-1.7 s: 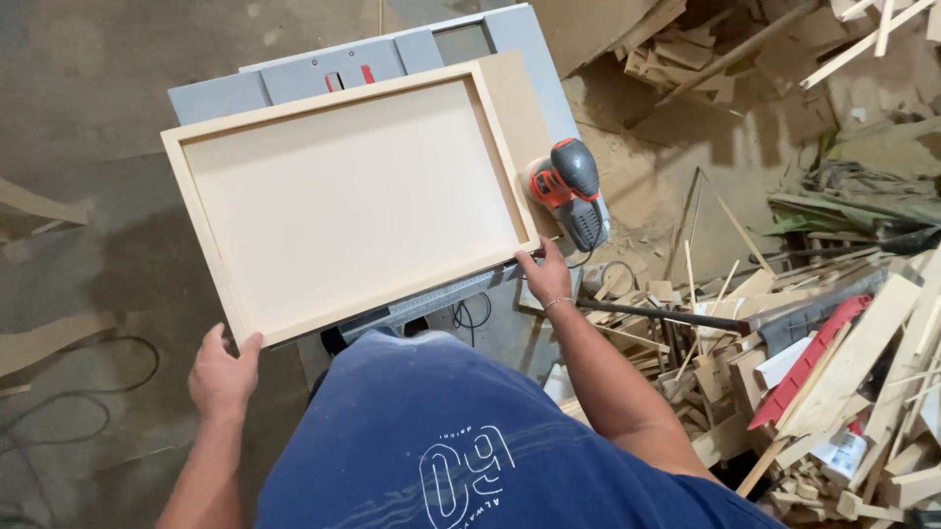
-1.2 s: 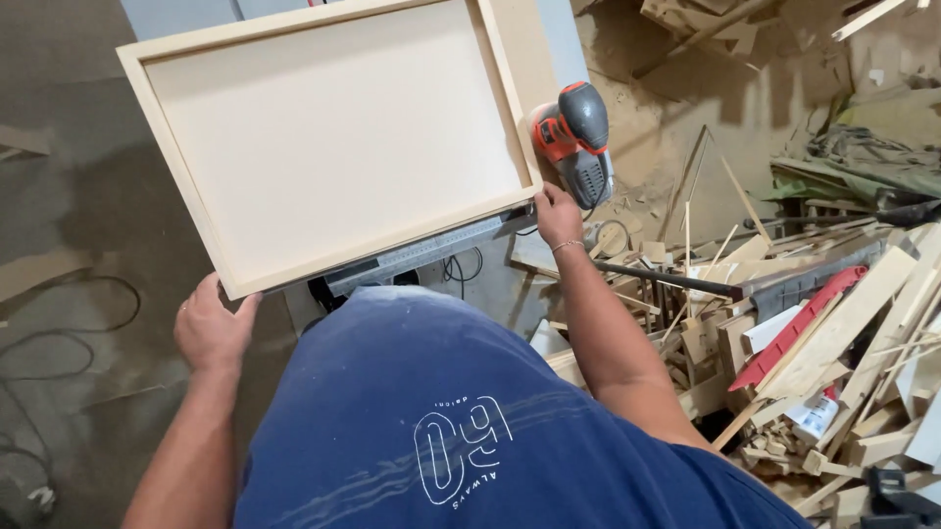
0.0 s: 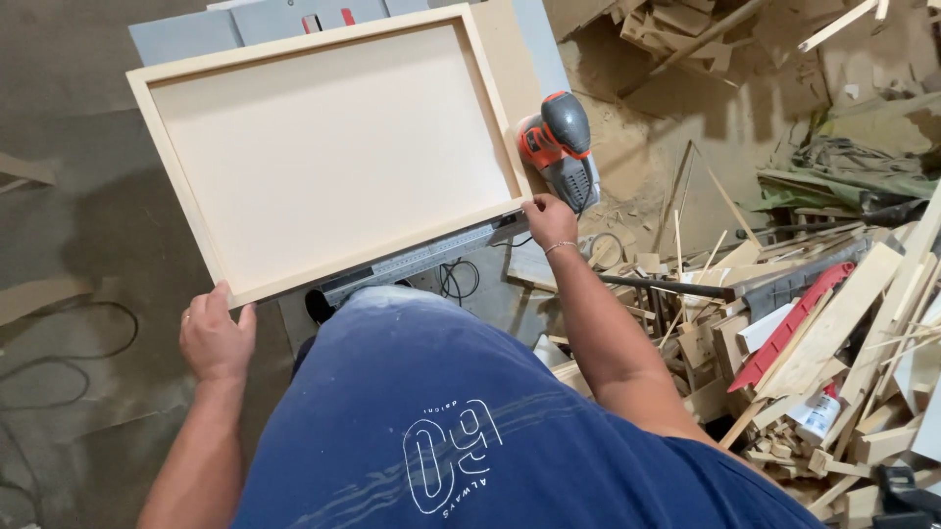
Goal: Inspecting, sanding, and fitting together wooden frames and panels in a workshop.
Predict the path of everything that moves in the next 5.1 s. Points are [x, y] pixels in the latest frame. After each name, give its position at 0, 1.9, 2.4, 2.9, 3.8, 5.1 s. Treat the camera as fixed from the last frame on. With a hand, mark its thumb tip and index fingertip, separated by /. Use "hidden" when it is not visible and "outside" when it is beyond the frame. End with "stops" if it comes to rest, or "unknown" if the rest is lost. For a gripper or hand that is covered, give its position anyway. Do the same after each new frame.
shallow wooden tray with pale panel: [332, 154] [388, 209] [388, 209] [388, 209] [371, 178] [345, 136]
thin rectangular wooden frame: [332, 154] [387, 217] [387, 217] [387, 217] [370, 178] [344, 136]
orange and grey electric sander: [562, 148] [629, 485] [616, 417] [609, 404] [605, 399] [616, 365]
right hand: [522, 203]/[528, 202] [637, 503]/[623, 500] [613, 413]/[634, 433] [596, 395]/[623, 409] [600, 387]/[611, 399] [566, 247]/[568, 243]

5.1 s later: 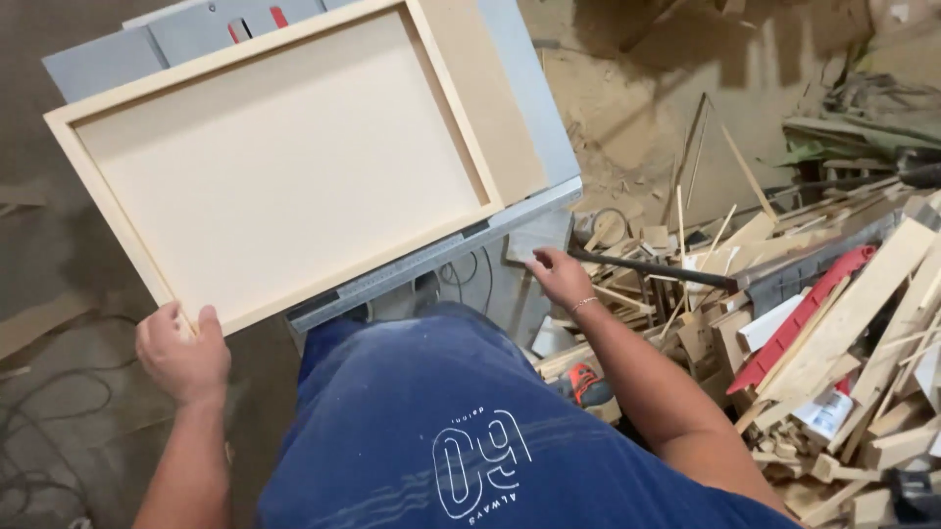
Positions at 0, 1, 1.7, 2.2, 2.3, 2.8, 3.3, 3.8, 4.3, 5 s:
shallow wooden tray with pale panel: [279, 165] [311, 172] [294, 124] [309, 149] [318, 159] [335, 192] [335, 180] [345, 185] [327, 205] [315, 202]
thin rectangular wooden frame: [279, 165] [311, 171] [301, 113] [307, 144] [318, 159] [331, 201] [338, 190] [349, 194] [330, 214] [317, 211]
left hand: [203, 312]/[177, 307] [127, 293]/[165, 308] [45, 273]/[56, 256] [98, 282]/[130, 281] [116, 265]/[132, 276] [155, 278]/[154, 274] [134, 296]/[124, 275] [15, 320]/outside [18, 343]/[8, 322] outside
right hand: [528, 263]/[534, 255] [467, 124]/[487, 142] [549, 75]/[530, 73] [559, 85]/[533, 65] [564, 89]/[537, 66] [608, 105]/[580, 71] [626, 122]/[595, 94] [634, 109]/[616, 73] [618, 116]/[621, 84] [629, 102]/[647, 54]

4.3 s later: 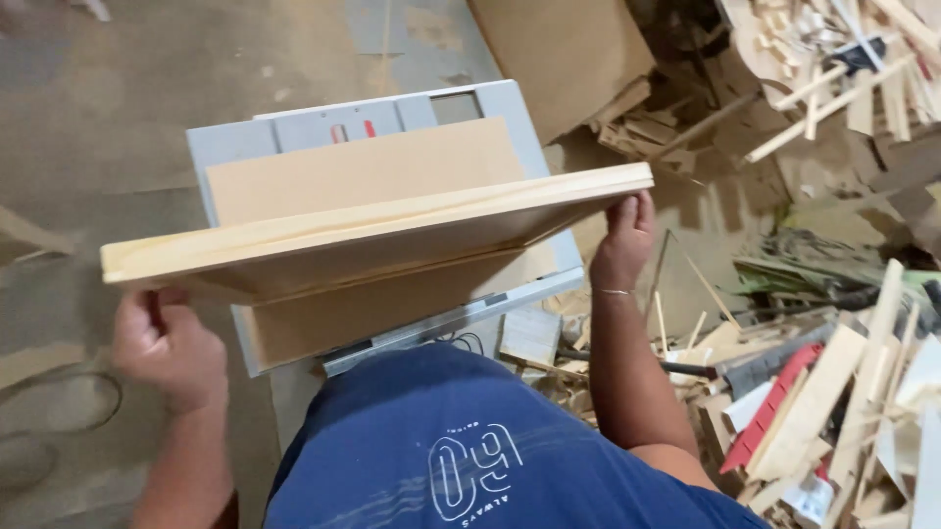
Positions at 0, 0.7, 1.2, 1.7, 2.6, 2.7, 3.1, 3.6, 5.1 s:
shallow wooden tray with pale panel: [390, 253] [384, 243] [378, 245] [345, 247] [344, 241] [343, 242] [369, 239] [407, 231] [480, 222]
thin rectangular wooden frame: [390, 260] [384, 251] [380, 251] [345, 253] [347, 249] [346, 251] [371, 247] [409, 239] [479, 227]
left hand: [164, 303]/[168, 283] [144, 289]/[96, 261] [143, 262]/[138, 252] [142, 255]/[137, 243] [137, 248]/[135, 234] [151, 248]/[149, 228] [321, 234]/[322, 210] [345, 202]/[349, 194] [421, 214]/[414, 199]
right hand: [631, 200]/[632, 181] [643, 186]/[655, 158] [594, 198]/[604, 178] [376, 219]/[373, 205] [423, 212]/[428, 202] [422, 209]/[427, 201] [417, 207]/[419, 194] [553, 183]/[562, 159] [636, 177]/[644, 163]

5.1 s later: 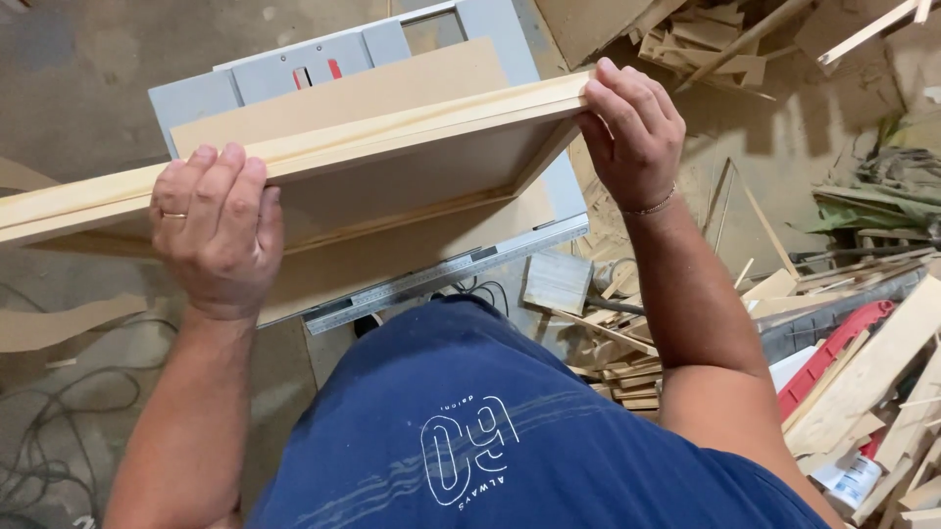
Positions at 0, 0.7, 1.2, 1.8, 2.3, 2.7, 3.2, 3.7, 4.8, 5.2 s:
shallow wooden tray with pale panel: [353, 184] [332, 195] [302, 212] [328, 192] [328, 194] [338, 196] [369, 200] [363, 201] [253, 222] [280, 222]
thin rectangular wooden frame: [353, 191] [336, 203] [308, 222] [331, 201] [331, 203] [341, 204] [371, 208] [366, 208] [255, 229] [282, 231]
left hand: [269, 181]/[263, 162] [265, 171]/[254, 157] [0, 254]/outside [66, 250]/[59, 247] [98, 267]/[97, 253] [154, 267]/[145, 271] [161, 276]/[148, 254] [165, 278]/[152, 253] [156, 280]/[130, 257] [161, 278]/[151, 255]
right hand: [576, 107]/[585, 86] [533, 107]/[533, 99] [598, 116]/[638, 44] [574, 134]/[584, 107] [550, 161]/[549, 136] [527, 185]/[535, 182] [543, 189]/[544, 183] [557, 174]/[566, 160] [78, 297]/outside [122, 270]/[79, 224]

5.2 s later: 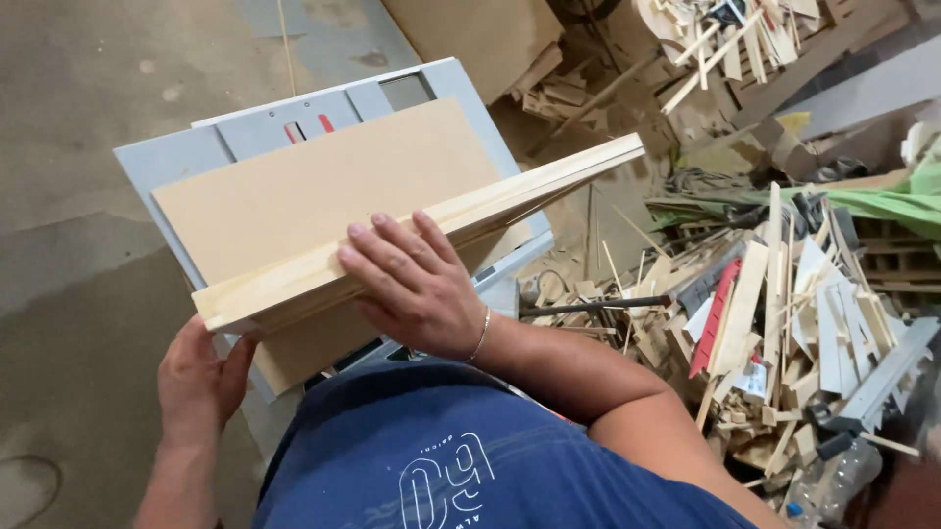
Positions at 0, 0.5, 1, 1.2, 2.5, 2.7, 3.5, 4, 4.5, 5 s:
shallow wooden tray with pale panel: [426, 247] [409, 240] [414, 235] [413, 240] [412, 236] [402, 232] [389, 245] [373, 259] [378, 212] [384, 229]
thin rectangular wooden frame: [429, 254] [412, 248] [418, 243] [416, 248] [416, 244] [405, 241] [393, 253] [376, 266] [381, 218] [384, 229]
left hand: [251, 334]/[225, 315] [255, 331]/[228, 309] [255, 332]/[232, 310] [256, 330]/[234, 309] [244, 331]/[219, 330] [249, 330]/[220, 324] [260, 330]/[239, 340] [271, 333]/[247, 349] [275, 333]/[246, 356] [282, 335]/[262, 339]
right hand: [353, 297]/[341, 254] [547, 193]/[550, 158] [604, 159]/[608, 138] [567, 173]/[569, 157] [433, 237]/[427, 211] [489, 200]/[493, 169] [545, 188]/[542, 191] [527, 220]/[525, 201] [542, 206]/[537, 198] [513, 210]/[514, 222]

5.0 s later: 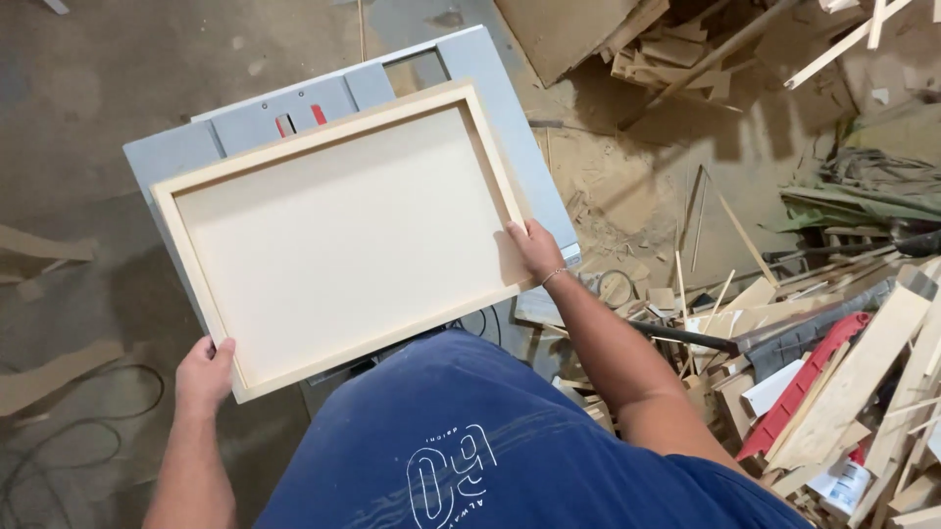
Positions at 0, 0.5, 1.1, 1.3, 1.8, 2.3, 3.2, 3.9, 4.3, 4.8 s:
shallow wooden tray with pale panel: [348, 238] [338, 224] [348, 222] [343, 222] [340, 219] [332, 223] [337, 220] [340, 218] [340, 223] [334, 231]
thin rectangular wooden frame: [348, 238] [338, 224] [348, 222] [343, 222] [340, 219] [332, 223] [337, 220] [340, 218] [340, 223] [334, 231]
left hand: [235, 340]/[225, 338] [235, 327]/[224, 329] [276, 374]/[244, 350] [267, 376]/[252, 363] [261, 376]/[251, 359] [253, 379]/[242, 393] [252, 381]/[236, 378] [254, 377]/[241, 375] [222, 360]/[229, 355] [220, 354]/[221, 355]
right hand: [506, 223]/[515, 235] [491, 197]/[503, 210] [485, 266]/[489, 229] [505, 262]/[503, 248] [511, 253]/[512, 247] [524, 258]/[531, 256] [527, 256]/[532, 250] [526, 255]/[535, 253] [531, 231]/[534, 239] [529, 228]/[537, 232]

